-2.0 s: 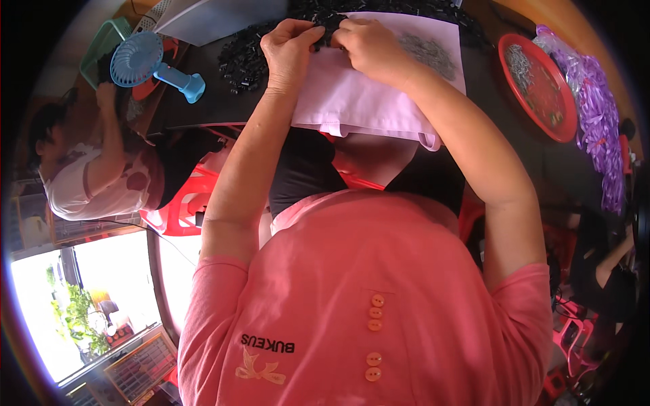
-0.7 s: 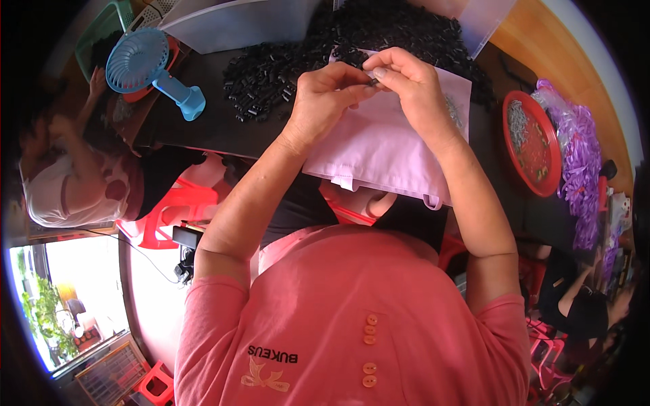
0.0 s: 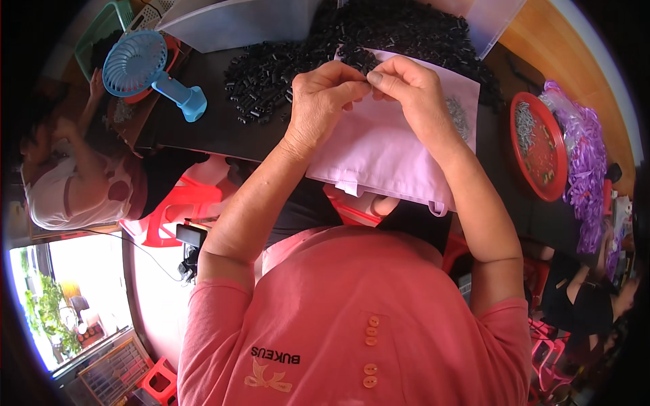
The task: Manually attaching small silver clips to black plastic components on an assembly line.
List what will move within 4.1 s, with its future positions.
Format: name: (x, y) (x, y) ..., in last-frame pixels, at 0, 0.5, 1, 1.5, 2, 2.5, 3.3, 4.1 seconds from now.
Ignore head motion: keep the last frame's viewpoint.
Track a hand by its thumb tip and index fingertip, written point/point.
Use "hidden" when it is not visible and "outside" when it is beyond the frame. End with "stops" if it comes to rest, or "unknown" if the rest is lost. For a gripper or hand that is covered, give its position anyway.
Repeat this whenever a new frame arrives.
small black plastic component: (370, 83) (370, 83) (370, 82) (368, 82) (367, 85) (370, 87) (373, 96) outside
left hand: (364, 87)/(364, 85) (371, 92)/(367, 83) (368, 85)/(367, 84) (365, 88)/(366, 85) (363, 90)/(364, 88) (360, 82)/(365, 83) (365, 88)/(371, 94) outside
right hand: (372, 76)/(373, 80) (378, 73)/(378, 75) (375, 76)/(379, 72) (378, 80)/(377, 76) (379, 88)/(371, 80) (371, 95)/(369, 76) (378, 105)/(380, 90) (446, 50)/(452, 38)

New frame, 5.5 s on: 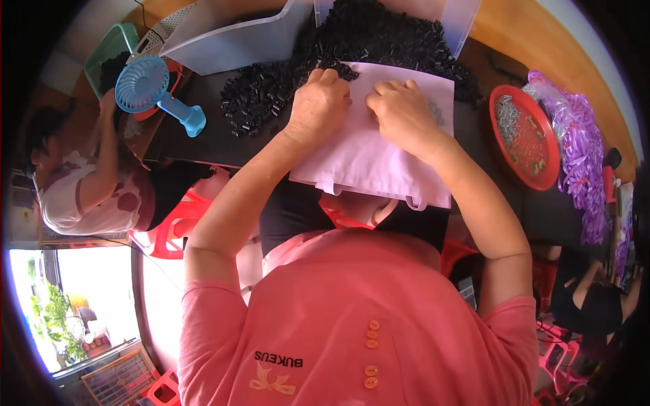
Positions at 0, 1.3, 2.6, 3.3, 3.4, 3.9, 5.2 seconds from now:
left hand: (345, 100)/(342, 95) (332, 105)/(332, 98) (367, 87)/(365, 92) (352, 103)/(358, 94) (348, 107)/(357, 97) (368, 103)/(365, 96) (367, 111)/(362, 78)
right hand: (381, 112)/(378, 111) (377, 101)/(377, 97) (378, 85)/(373, 80) (383, 78)/(379, 77) (384, 79)/(379, 78) (373, 90)/(372, 88) (370, 98)/(367, 99)

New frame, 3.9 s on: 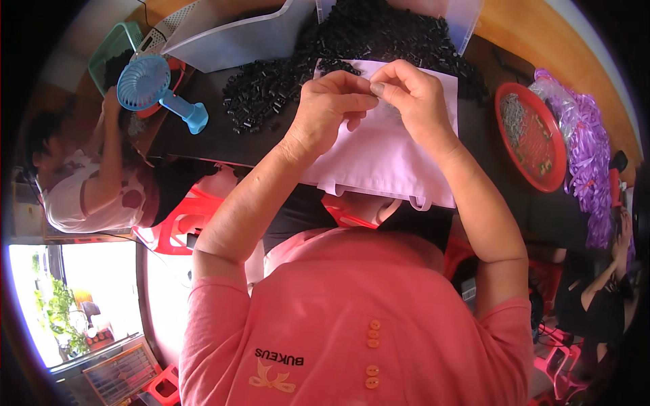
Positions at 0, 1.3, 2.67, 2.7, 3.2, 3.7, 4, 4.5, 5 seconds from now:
small black plastic component: (374, 95) (365, 102) (354, 94) (355, 92) (354, 85) (354, 76) (357, 75) (350, 82) (356, 91)
left hand: (371, 100)/(368, 93) (370, 108)/(365, 74) (337, 93)/(334, 89) (339, 94)/(335, 89) (336, 95)/(332, 90) (352, 86)/(349, 85) (354, 84)/(352, 83) (348, 91)/(346, 90) (355, 96)/(352, 92)
right hand: (376, 87)/(376, 85) (373, 95)/(371, 96) (369, 87)/(365, 85) (366, 86)/(361, 85) (370, 87)/(363, 84) (359, 74)/(356, 68) (361, 73)/(361, 66) (356, 83)/(355, 78) (359, 87)/(352, 81)

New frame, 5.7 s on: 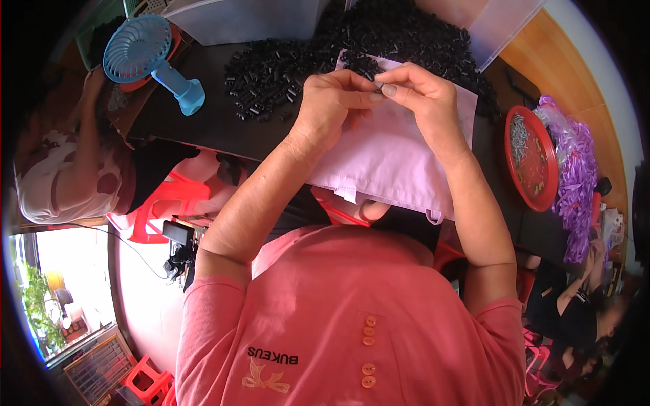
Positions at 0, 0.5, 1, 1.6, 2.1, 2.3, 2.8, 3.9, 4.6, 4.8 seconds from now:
small silver clip: hidden hidden hidden hidden hidden hidden hidden (403, 65) (388, 74) (384, 75)
left hand: (376, 96)/(372, 91) (377, 99)/(374, 93) (378, 100)/(371, 93) (372, 93)/(373, 93) (373, 91)/(374, 93) (375, 91)/(377, 95) (362, 68)/(362, 71) (395, 56)/(396, 69) (335, 97)/(328, 87) (338, 98)/(329, 89)
right hand: (386, 89)/(380, 79) (385, 90)/(380, 84) (384, 93)/(381, 85) (377, 101)/(381, 87) (373, 103)/(384, 91) (378, 103)/(391, 92) (379, 91)/(393, 70) (403, 71)/(402, 63) (393, 76)/(392, 77) (390, 80)/(391, 80)

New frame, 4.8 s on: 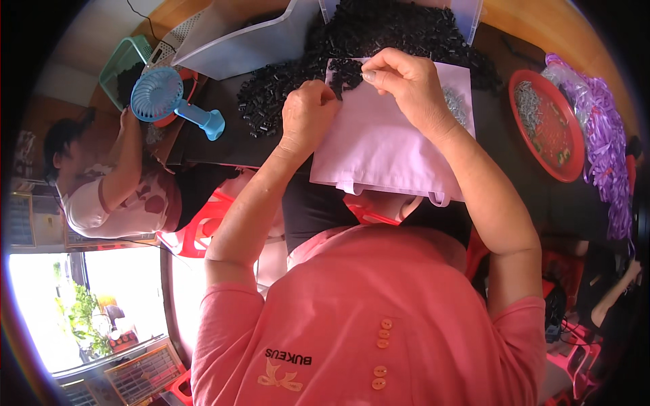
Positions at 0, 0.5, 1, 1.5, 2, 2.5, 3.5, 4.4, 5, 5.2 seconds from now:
small black plastic component: (338, 94) (355, 90) (371, 89) (370, 93) (360, 89) (361, 91) hidden (367, 91) (337, 75) hidden
left hand: (338, 104)/(329, 97) (350, 96)/(347, 93) (364, 91)/(365, 89) (363, 94)/(364, 90) (358, 94)/(357, 89) (355, 91)/(358, 81) (372, 110)/(363, 74) (361, 93)/(360, 94) (331, 78)/(336, 79) (329, 76)/(332, 79)
right hand: (367, 75)/(369, 76) (371, 76)/(372, 76) (373, 79)/(373, 79) (373, 81)/(374, 81) (372, 89)/(370, 87) (369, 93)/(369, 90) (376, 102)/(371, 98) (371, 97)/(364, 86) (365, 79)/(354, 66) (373, 87)/(360, 78)

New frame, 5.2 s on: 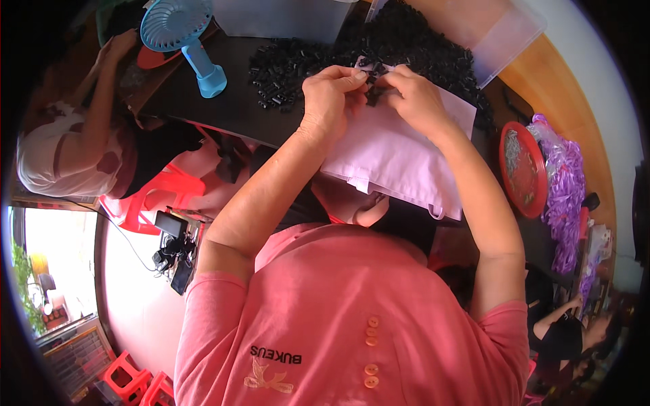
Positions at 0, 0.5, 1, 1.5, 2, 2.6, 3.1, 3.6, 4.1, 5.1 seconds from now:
small black plastic insert: hidden (367, 111) (366, 109) (382, 91) (389, 88) (386, 90) (387, 93) (386, 93) (386, 96) hidden
left hand: (360, 73)/(361, 76) (353, 70)/(356, 74) (355, 74)/(353, 73) (372, 87)/(370, 86) (378, 94)/(379, 94) (380, 97)/(382, 94) (383, 100)/(381, 97) stops
right hand: (389, 97)/(379, 84) (385, 99)/(378, 92) (374, 111)/(371, 107) (386, 96)/(385, 90) (397, 87)/(391, 81) (390, 89)/(388, 85) (391, 93)/(387, 89) (391, 96)/(386, 89) (392, 97)/(387, 94) (393, 98)/(390, 92)

